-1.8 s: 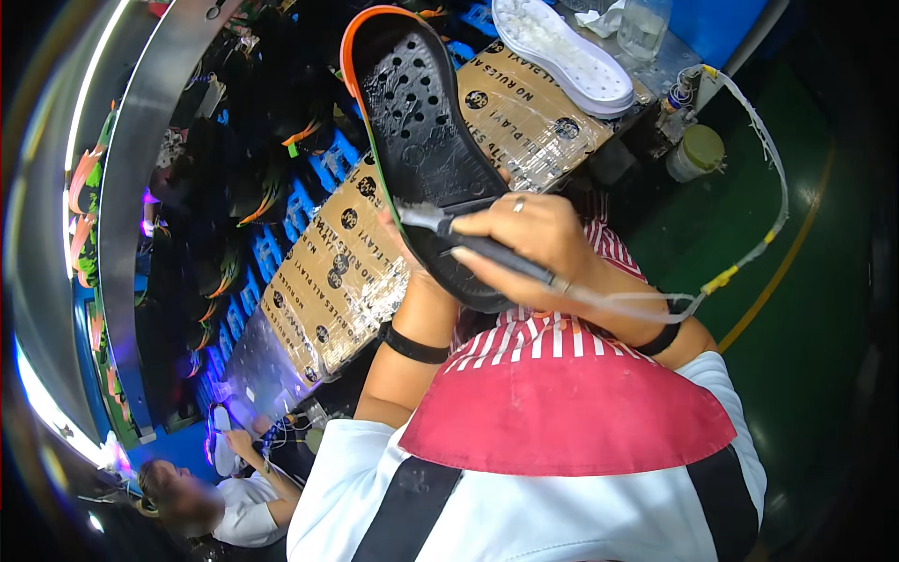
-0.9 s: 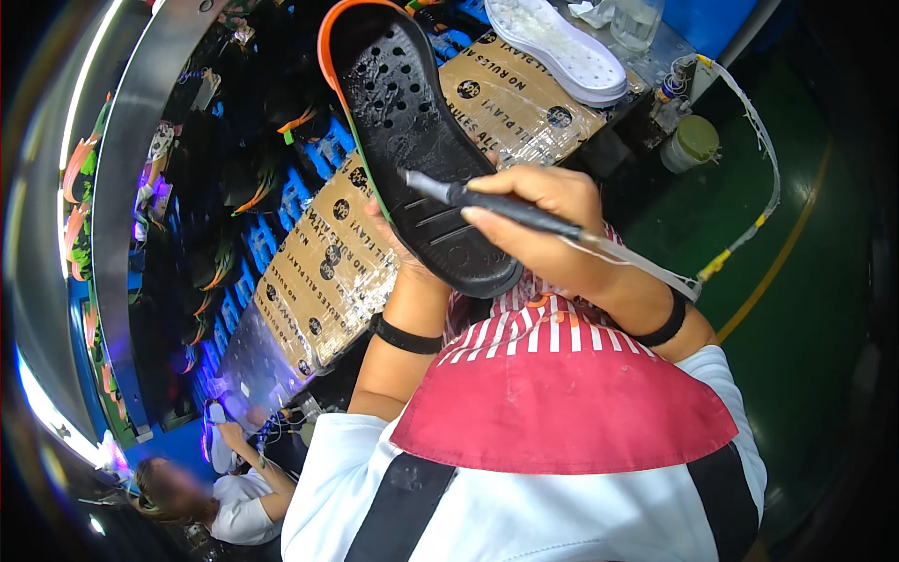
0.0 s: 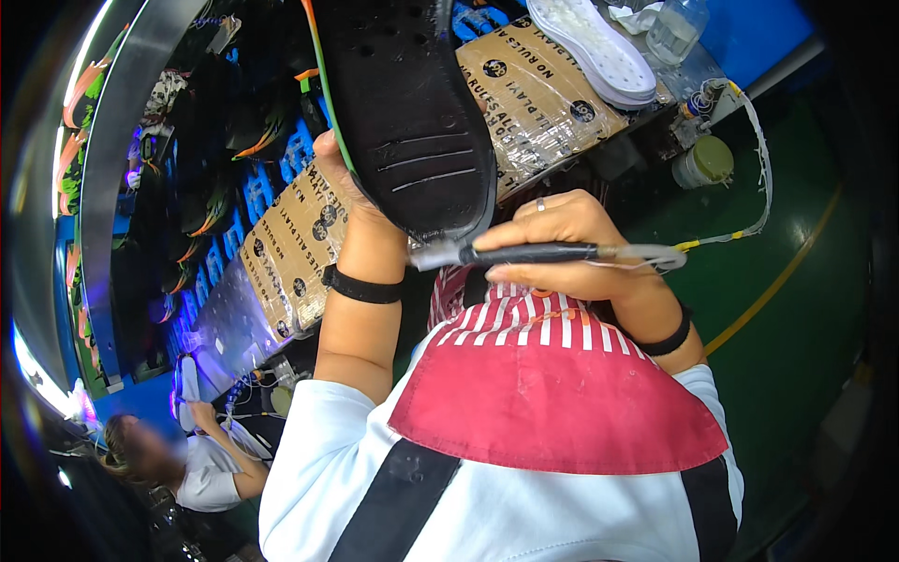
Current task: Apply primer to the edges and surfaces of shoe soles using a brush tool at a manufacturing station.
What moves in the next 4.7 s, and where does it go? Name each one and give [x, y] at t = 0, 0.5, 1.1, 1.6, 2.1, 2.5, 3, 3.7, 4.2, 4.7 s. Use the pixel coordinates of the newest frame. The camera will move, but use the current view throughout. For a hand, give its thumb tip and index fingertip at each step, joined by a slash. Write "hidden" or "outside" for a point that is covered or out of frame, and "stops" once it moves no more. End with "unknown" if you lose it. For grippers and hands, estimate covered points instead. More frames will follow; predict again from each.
primer brush with black handle and feed tube: [506, 253] [511, 244] [512, 270] [502, 257] [500, 274] [508, 240] [542, 186] [542, 182] [586, 175] [592, 185]
black shoe sole with orange and green rim: [400, 98] [491, 113] [506, 183] [479, 190] [455, 183] [472, 184] [481, 190] [415, 163] outside hidden
left hand: [306, 142]/[392, 77] [389, 104]/[448, 94] [483, 126]/[496, 143] [459, 134]/[479, 143] [413, 120]/[437, 138] [415, 138]/[441, 144] [423, 163]/[471, 169] [345, 194]/[412, 158] [205, 61]/outside unknown
right hand: [500, 273]/[486, 239] [499, 268]/[486, 240] [503, 283]/[486, 264] [499, 276]/[484, 257] [498, 278]/[482, 261] [494, 257]/[487, 232] [532, 190]/[529, 179] [532, 198]/[534, 171] [573, 183]/[573, 158] [580, 191]/[578, 172]

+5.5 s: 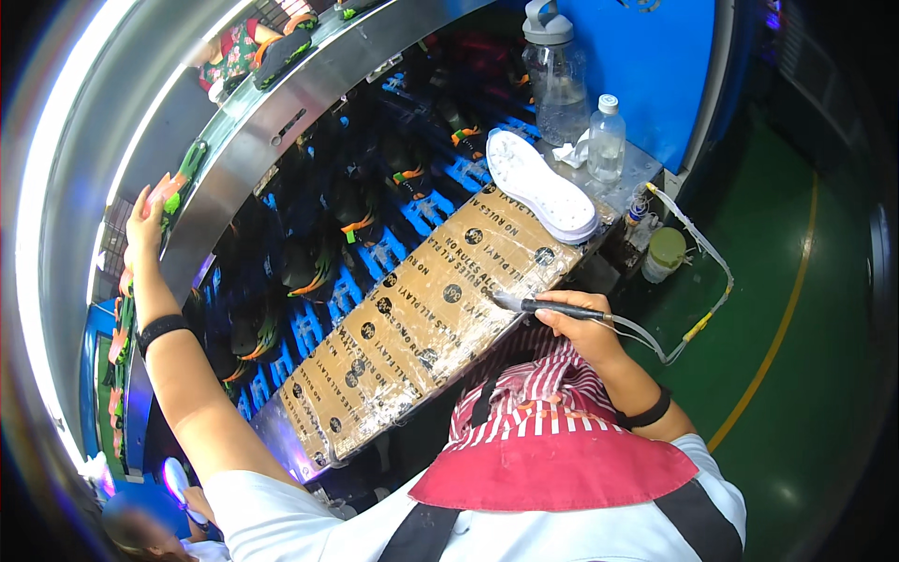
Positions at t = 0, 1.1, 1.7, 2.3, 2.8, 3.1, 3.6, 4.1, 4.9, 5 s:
primer brush with black handle and feed tube: [553, 306] [555, 309] [483, 335] [483, 346] [480, 365] [480, 365] [484, 372] [488, 386] [497, 394] [489, 385]
black shoe sole with orange and green rim: [177, 183] [340, 258] [477, 299] [450, 285] [409, 288] [398, 286] [395, 278] [455, 278] [507, 316] [502, 313]
left hand: [159, 197]/[150, 183] [314, 270]/[370, 237] [444, 317]/[493, 307] [419, 305]/[466, 295] [385, 305]/[442, 279] [371, 302]/[432, 275] [354, 308]/[424, 274] [395, 289]/[432, 275] [476, 302]/[486, 322] [474, 300]/[485, 318]
right hand: [541, 313]/[537, 300] [558, 310]/[553, 302] [478, 339]/[480, 323] [476, 349]/[474, 333] [475, 373]/[468, 354] [475, 378]/[469, 362] [480, 385]/[469, 366] [488, 401]/[473, 385] stops

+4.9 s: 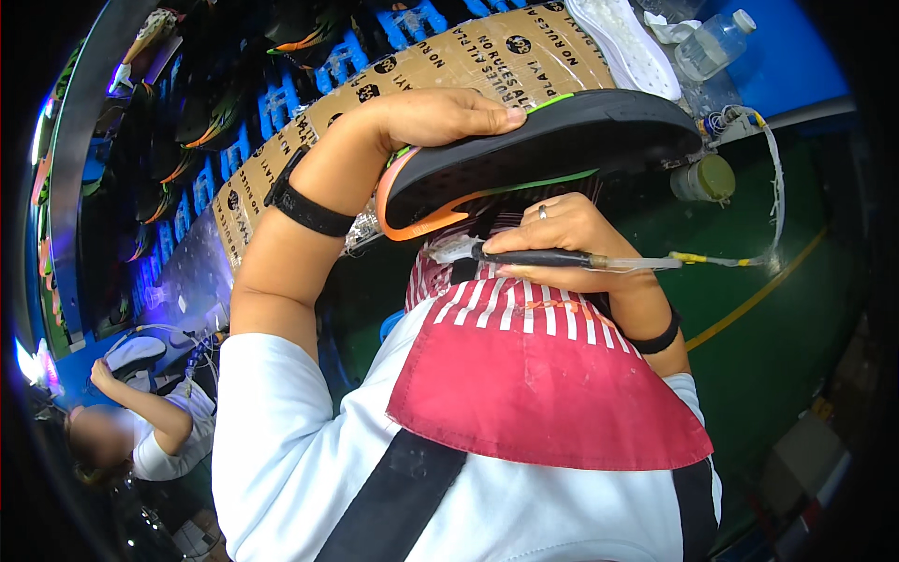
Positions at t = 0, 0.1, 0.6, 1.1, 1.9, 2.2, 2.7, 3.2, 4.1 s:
primer brush with black handle and feed tube: [517, 256] [509, 239] [551, 195] [578, 160] [564, 99] [527, 127] [535, 135] [509, 162] [482, 210]
black shoe sole with orange and green rim: [534, 152] [528, 147] [381, 67] [461, 176] hidden hidden hidden [456, 130] [425, 97]
left hand: [523, 119]/[515, 150] [520, 114]/[514, 144] [362, 79]/[394, 39] [409, 143]/[474, 142] unknown
right hand: [503, 265]/[489, 242] [502, 258]/[491, 233] [545, 218]/[542, 184] [557, 163]/[554, 143] [532, 92]/[548, 73] [501, 120]/[511, 95] [509, 136]/[525, 111] [488, 167]/[503, 143] [467, 215]/[473, 189]

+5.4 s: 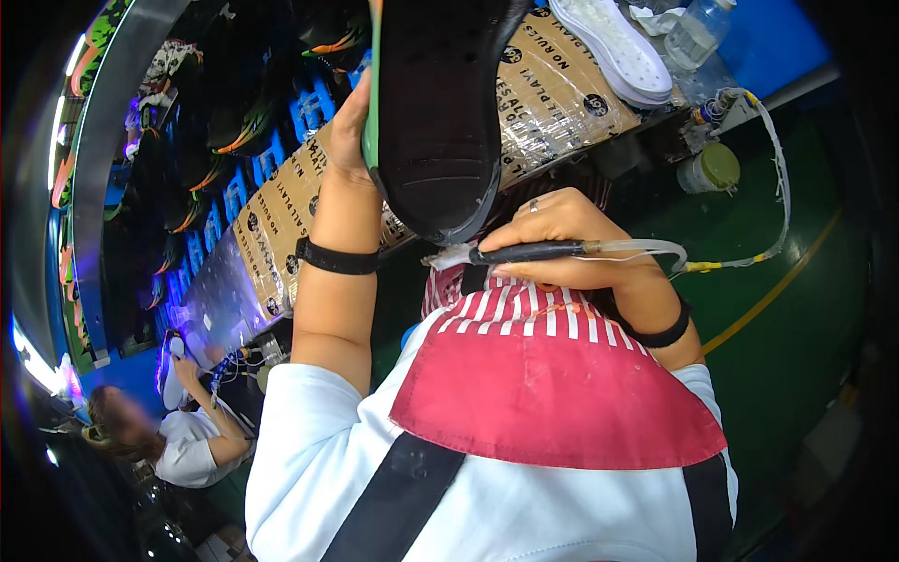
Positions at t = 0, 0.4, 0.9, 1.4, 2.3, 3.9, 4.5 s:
primer brush with black handle and feed tube: [511, 253] [512, 265] [499, 245] [498, 250] [513, 248] [578, 156] [558, 214]
black shoe sole with orange and green rim: [435, 98] [511, 121] [516, 169] [493, 177] [457, 178] [466, 191] [437, 185]
left hand: [354, 73]/[418, 50] [465, 66]/[489, 79] [533, 111]/[536, 131] [515, 130]/[517, 143] [461, 122]/[466, 137] [441, 144]/[461, 150] [407, 146]/[433, 145]
right hand: [502, 269]/[487, 240] [505, 282]/[487, 257] [493, 264]/[482, 243] [495, 263]/[482, 244] [512, 263]/[498, 244] [562, 162]/[561, 150] [541, 224]/[536, 195]

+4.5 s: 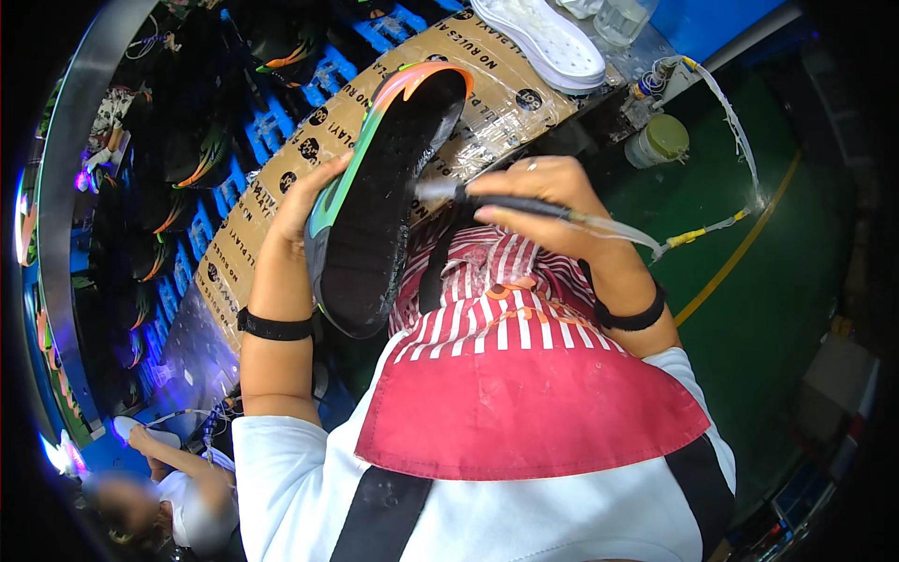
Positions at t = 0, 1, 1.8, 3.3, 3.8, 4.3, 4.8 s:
primer brush with black handle and feed tube: [503, 201] [482, 175] [539, 110] [577, 142] [560, 145] [549, 161] [550, 157]
black shoe sole with orange and green rim: [382, 194] [388, 199] [336, 157] hidden hidden hidden hidden
black shoe sole with orange and green rim: hidden hidden hidden hidden hidden [139, 58] [312, 108]
left hand: [348, 159]/[374, 155] [344, 165]/[376, 161] [275, 192]/[342, 144] unknown
right hand: [487, 214]/[478, 186] [467, 187]/[457, 167] [529, 118]/[526, 99] [571, 144]/[565, 128] [554, 149]/[548, 135] [538, 173]/[528, 148] [533, 168]/[520, 146]

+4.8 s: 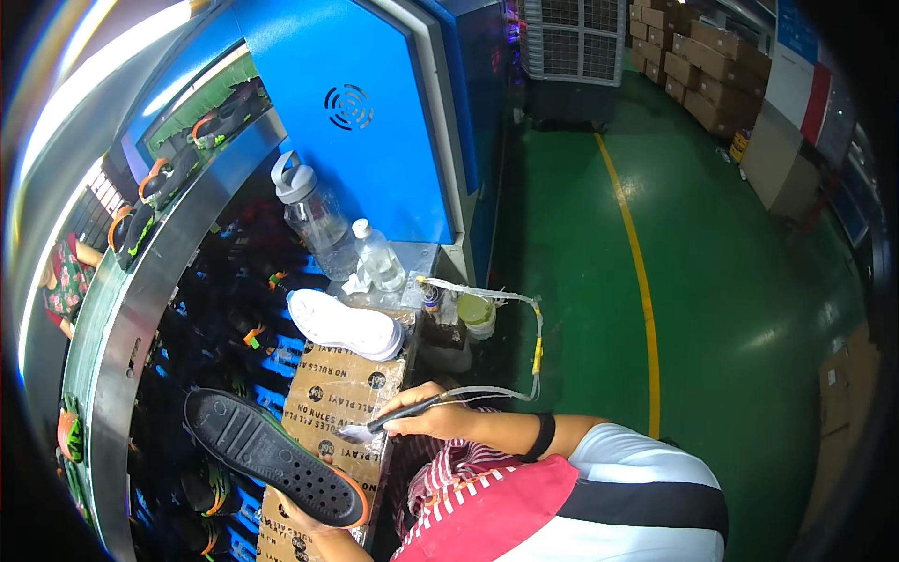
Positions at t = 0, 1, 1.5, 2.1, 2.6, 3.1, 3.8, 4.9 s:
primer brush with black handle and feed tube: [396, 416] [366, 469] [364, 481] [367, 461] [379, 489] [381, 484] [380, 484] [374, 428]
black shoe sole with orange and green rim: [275, 458] [342, 434] [329, 434] [287, 449] [273, 445] [297, 434] [345, 421] [306, 477]
left hand: [273, 481]/[287, 451] [334, 474]/[361, 443] [318, 471]/[342, 437] [282, 474]/[308, 428] [267, 481]/[293, 433] [273, 468]/[291, 436] [303, 438]/[329, 437] [294, 485]/[292, 456]
right hand: [390, 430]/[379, 422] [363, 470]/[347, 461] [367, 480]/[353, 474] [372, 477]/[355, 467] [383, 494]/[364, 486] [387, 496]/[367, 488] [387, 497]/[367, 490] [378, 438]/[364, 425]

